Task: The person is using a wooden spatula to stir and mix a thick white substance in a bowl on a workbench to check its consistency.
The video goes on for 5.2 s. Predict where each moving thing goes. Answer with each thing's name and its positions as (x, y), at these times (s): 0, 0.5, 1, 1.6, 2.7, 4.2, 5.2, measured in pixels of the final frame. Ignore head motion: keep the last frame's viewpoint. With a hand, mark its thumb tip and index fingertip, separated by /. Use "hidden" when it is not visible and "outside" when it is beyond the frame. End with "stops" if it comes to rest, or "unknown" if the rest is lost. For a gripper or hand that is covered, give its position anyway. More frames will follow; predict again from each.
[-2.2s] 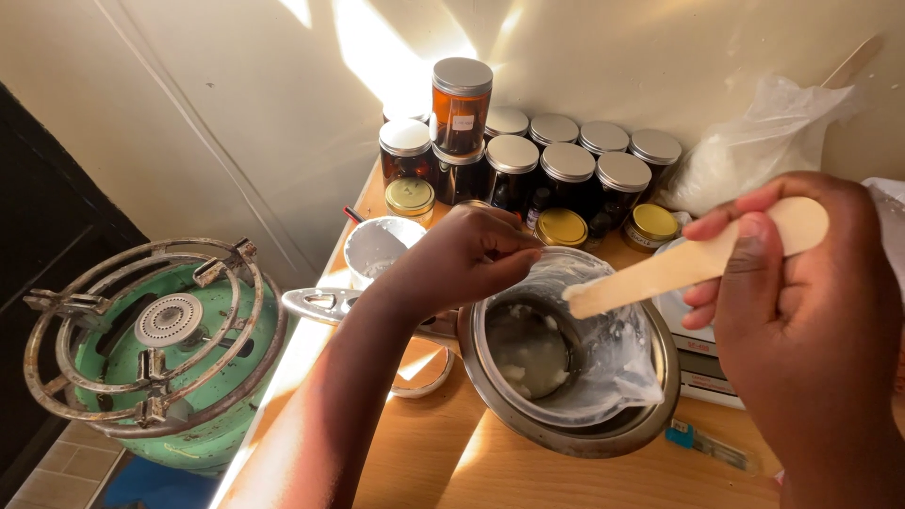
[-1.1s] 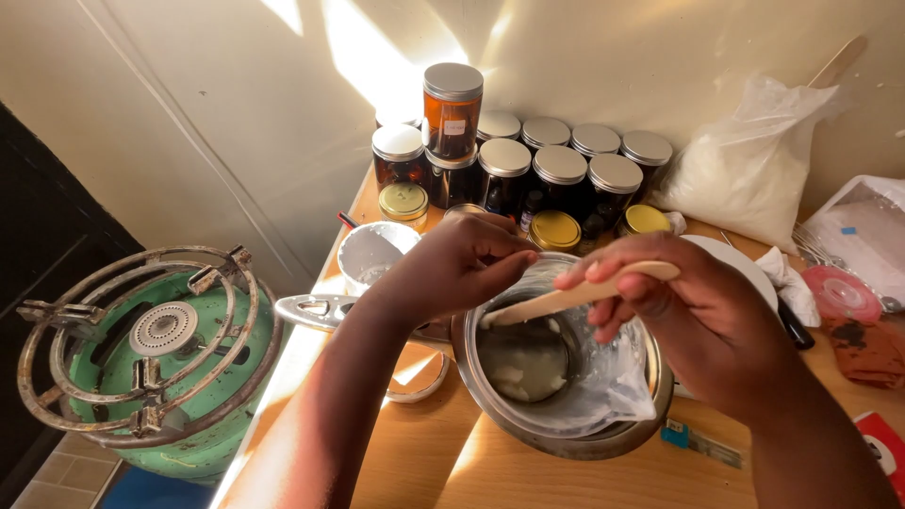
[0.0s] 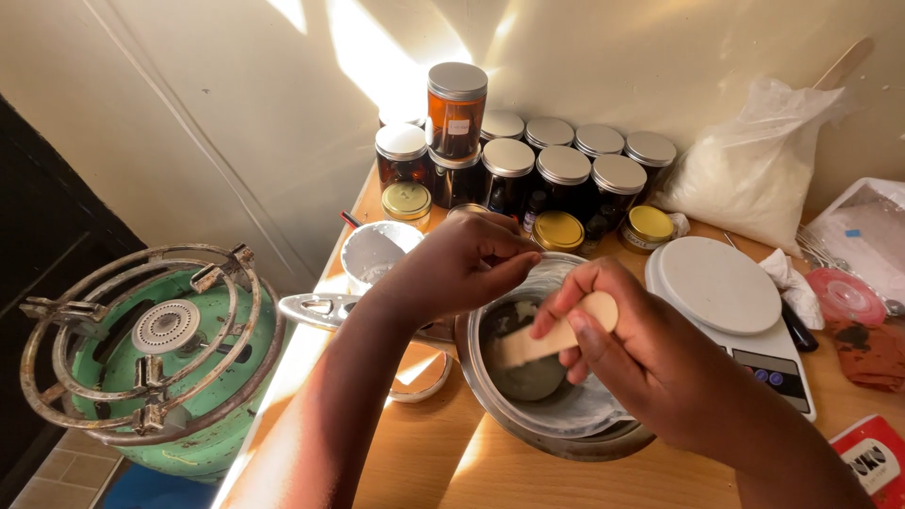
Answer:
flat wooden spatula: (557, 334) (605, 314) (581, 296) (561, 307) (567, 309) (578, 289) (563, 314)
left hand: (540, 257)/(516, 282) (540, 256)/(504, 281) (536, 257)/(507, 277) (541, 260)/(508, 281) (537, 259)/(531, 274) (535, 253)/(506, 272) (539, 256)/(536, 272)
right hand: (575, 319)/(561, 321) (589, 315)/(608, 323) (594, 280)/(593, 291) (556, 298)/(569, 313) (570, 291)/(582, 309) (589, 272)/(598, 252) (568, 297)/(572, 296)

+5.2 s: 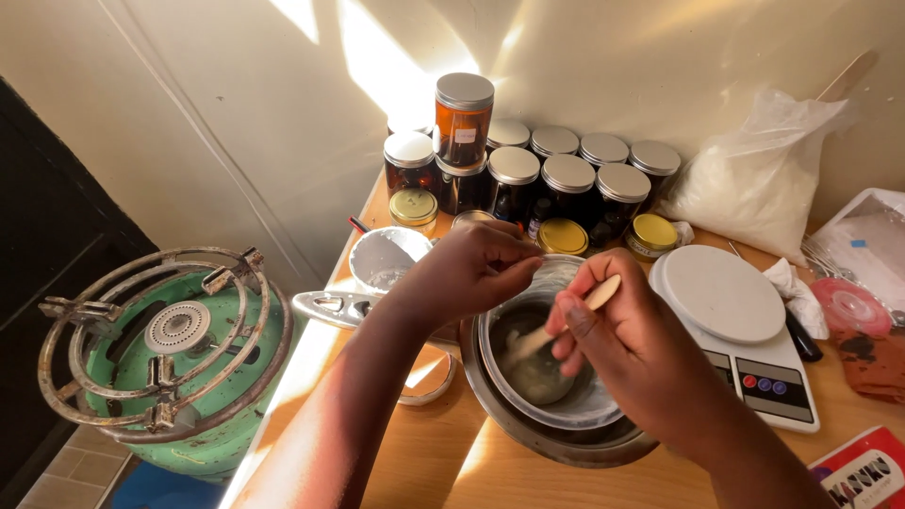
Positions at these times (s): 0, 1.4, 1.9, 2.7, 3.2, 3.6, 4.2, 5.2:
flat wooden spatula: (563, 320) (587, 332) (576, 302) (553, 315) (581, 299) (582, 338) (591, 326) (606, 322)
clear plastic measuring jug: (559, 344) (559, 345) (558, 347) (552, 348) (559, 345) (555, 346) (557, 346) (567, 325)
left hand: (540, 263)/(537, 278) (538, 264)/(541, 272) (538, 265)/(544, 272) (537, 266)/(542, 273) (538, 264)/(539, 274) (538, 265)/(536, 279) (537, 264)/(524, 285) (530, 255)/(495, 273)
right hand: (568, 303)/(572, 302) (585, 307)/(590, 312) (590, 290)/(593, 284) (559, 307)/(568, 301) (597, 289)/(607, 280) (568, 326)/(572, 334) (579, 309)/(595, 317) (593, 293)/(602, 305)

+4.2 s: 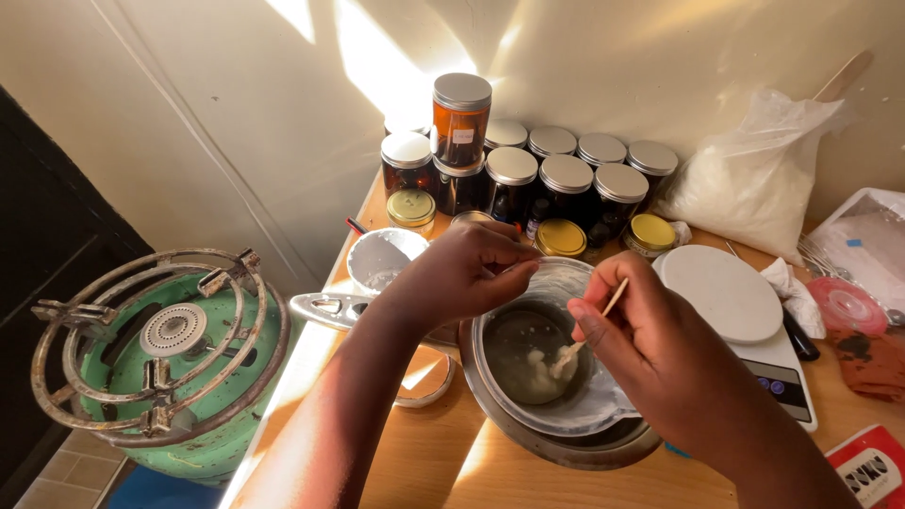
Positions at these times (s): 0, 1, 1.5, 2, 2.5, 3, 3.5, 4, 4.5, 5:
flat wooden spatula: (593, 327) (607, 322) (600, 303) (609, 302) (602, 294) (600, 305) (604, 304) (606, 328) (610, 321) (597, 322)
clear plastic measuring jug: (559, 346) (568, 325) (569, 327) (571, 331) (572, 336) stops
left hand: (538, 264)/(524, 285) (531, 255)/(495, 273) (534, 256)/(518, 280) (537, 259)/(529, 280) (539, 261)/(541, 277) (539, 262)/(534, 279) (539, 261)/(534, 279) (537, 261)/(539, 274) (538, 261)/(540, 274) (538, 261)/(533, 278)
right hand: (580, 309)/(596, 317) (594, 293)/(603, 305) (599, 275)/(614, 280) (602, 282)/(616, 290) (598, 278)/(609, 282) (591, 292)/(601, 295) (595, 289)/(607, 295) (589, 308)/(607, 325) (591, 308)/(612, 320) (588, 297)/(602, 308)

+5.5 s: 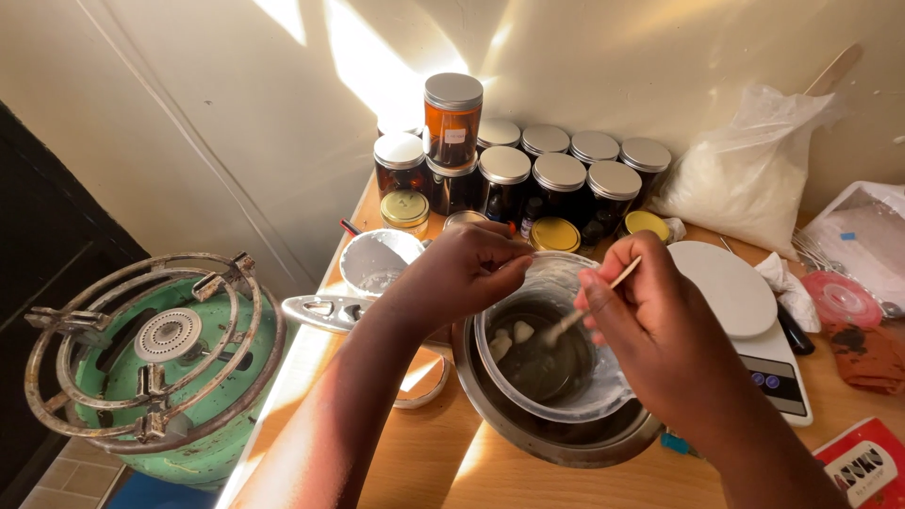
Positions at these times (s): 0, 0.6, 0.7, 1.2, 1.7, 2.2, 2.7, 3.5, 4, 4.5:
flat wooden spatula: (593, 300) (574, 299) (551, 314) (551, 312) (594, 313) (584, 317) (596, 309) (602, 304) (585, 306) (581, 302)
left hand: (529, 262)/(531, 274) (527, 261)/(530, 274) (527, 261)/(529, 274) (528, 261)/(523, 277) (526, 263)/(525, 275) (527, 261)/(505, 280) (526, 260)/(519, 277) (524, 260)/(520, 278) (525, 261)/(509, 280) (524, 260)/(501, 282)
right hand: (585, 284)/(597, 291) (573, 292)/(585, 292) (559, 305)/(568, 306) (558, 305)/(568, 310) (591, 289)/(601, 295) (570, 306)/(586, 312) (593, 296)/(601, 297) (614, 285)/(617, 286) (592, 285)/(598, 286) (585, 282)/(595, 286)

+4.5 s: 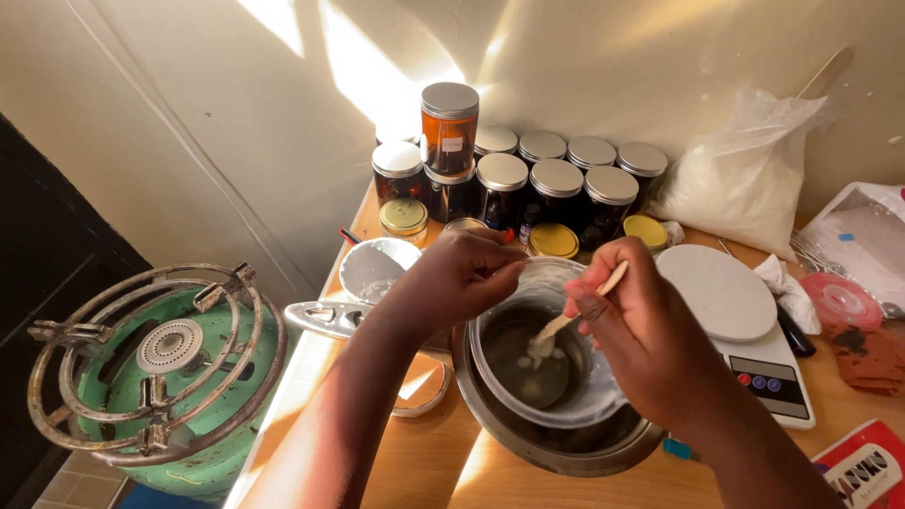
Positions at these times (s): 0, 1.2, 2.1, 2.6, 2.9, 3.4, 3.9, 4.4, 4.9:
flat wooden spatula: (580, 307) (574, 312) (593, 344) (576, 341) (543, 326) (549, 319) (672, 266) (768, 255) (675, 263)
left hand: (523, 266)/(500, 288) (520, 269)/(525, 282) (524, 271)/(538, 270) (525, 271)/(524, 283) (522, 272)/(534, 276) stops
right hand: (583, 286)/(593, 291) (567, 299)/(579, 306) (584, 318)/(596, 330) (576, 314)/(583, 325) (553, 319)/(558, 323) (546, 322)/(560, 321) (711, 216)/(697, 222) (902, 199)/(860, 188) (735, 225)/(708, 230)

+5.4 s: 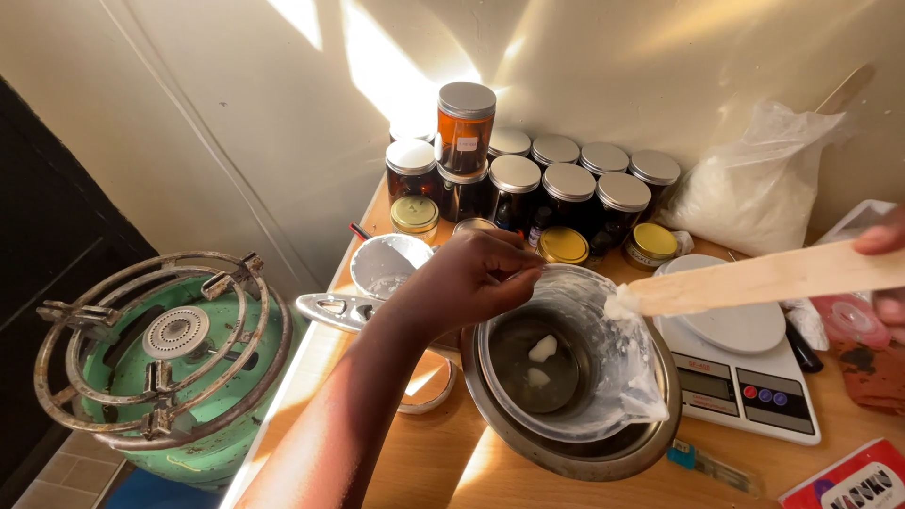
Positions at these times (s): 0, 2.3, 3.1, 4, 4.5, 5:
flat wooden spatula: hidden (783, 298) (648, 306) (557, 340) (632, 306) (622, 293)
clear plastic measuring jug: (570, 352) (573, 347) (575, 346) (566, 354) (577, 336) (585, 342)
left hand: (543, 270)/(551, 276) (542, 268)/(534, 287) (542, 268)/(531, 289) (542, 273)/(545, 288) (534, 266)/(491, 284) (549, 262)/(520, 296)

